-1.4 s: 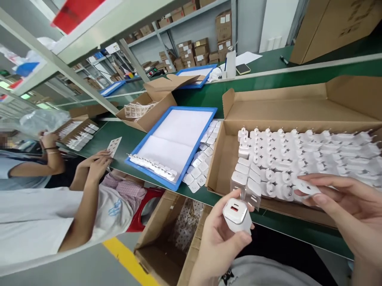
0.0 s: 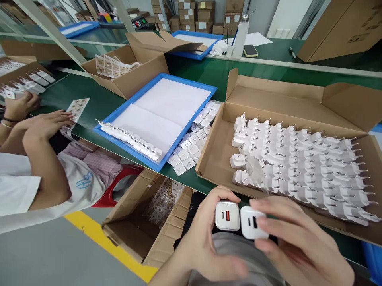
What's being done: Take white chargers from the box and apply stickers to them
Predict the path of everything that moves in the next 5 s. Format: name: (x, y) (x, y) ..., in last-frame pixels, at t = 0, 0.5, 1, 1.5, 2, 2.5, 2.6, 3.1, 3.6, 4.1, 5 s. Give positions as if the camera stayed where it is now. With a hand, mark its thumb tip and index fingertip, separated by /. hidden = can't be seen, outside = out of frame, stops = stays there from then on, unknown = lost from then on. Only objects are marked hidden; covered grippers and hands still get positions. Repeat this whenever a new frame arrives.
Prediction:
white USB charger: (227, 216) (231, 224) (235, 224) (235, 223) (234, 224) (237, 222) (237, 222) (240, 227) (238, 226) stops
left hand: (249, 261)/(238, 207) (202, 234)/(244, 222) (206, 235)/(247, 221) (204, 233)/(247, 218) (200, 242)/(246, 216) (212, 224)/(250, 216) (215, 222)/(250, 216) (211, 216)/(252, 224) (243, 221)/(249, 224) (235, 218)/(253, 224) (257, 242)/(254, 221)

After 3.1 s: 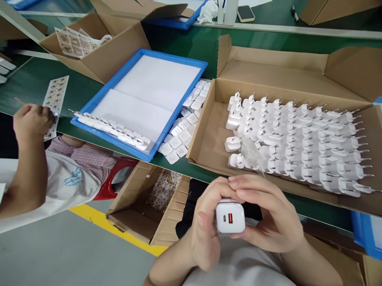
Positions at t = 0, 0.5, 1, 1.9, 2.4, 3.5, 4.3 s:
white USB charger: (230, 217) (226, 215) (226, 216) (227, 215) (227, 213) hidden (227, 132)
clear sheet of white stickers: (251, 153) (251, 153) (251, 153) (251, 153) (251, 153) (251, 153) (329, 101)
left hand: (198, 209)/(245, 210) (233, 210)/(241, 211) (225, 207)/(245, 211) (249, 229)/(247, 207) (240, 238)/(245, 210) (187, 198)/(193, 178) (202, 185)/(212, 191)
right hand: (234, 231)/(236, 195) (232, 224)/(226, 199) (233, 227)/(227, 202) (236, 223)/(231, 196) (234, 218)/(220, 210) (223, 131)/(221, 134) (363, 142)/(322, 138)

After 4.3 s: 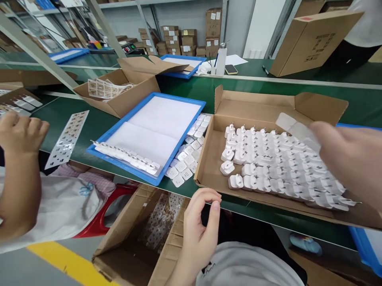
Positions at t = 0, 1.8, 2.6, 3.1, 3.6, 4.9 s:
clear sheet of white stickers: (298, 132) (287, 165) stops
white USB charger with tan adhesive face: (153, 168) (151, 172) (165, 196) (233, 217) (232, 222) (243, 221)
left hand: (212, 203)/(221, 208) (161, 175)/(160, 166) (158, 198)/(160, 183) (225, 222)/(219, 190) (231, 224)/(229, 201) (247, 233)/(252, 206)

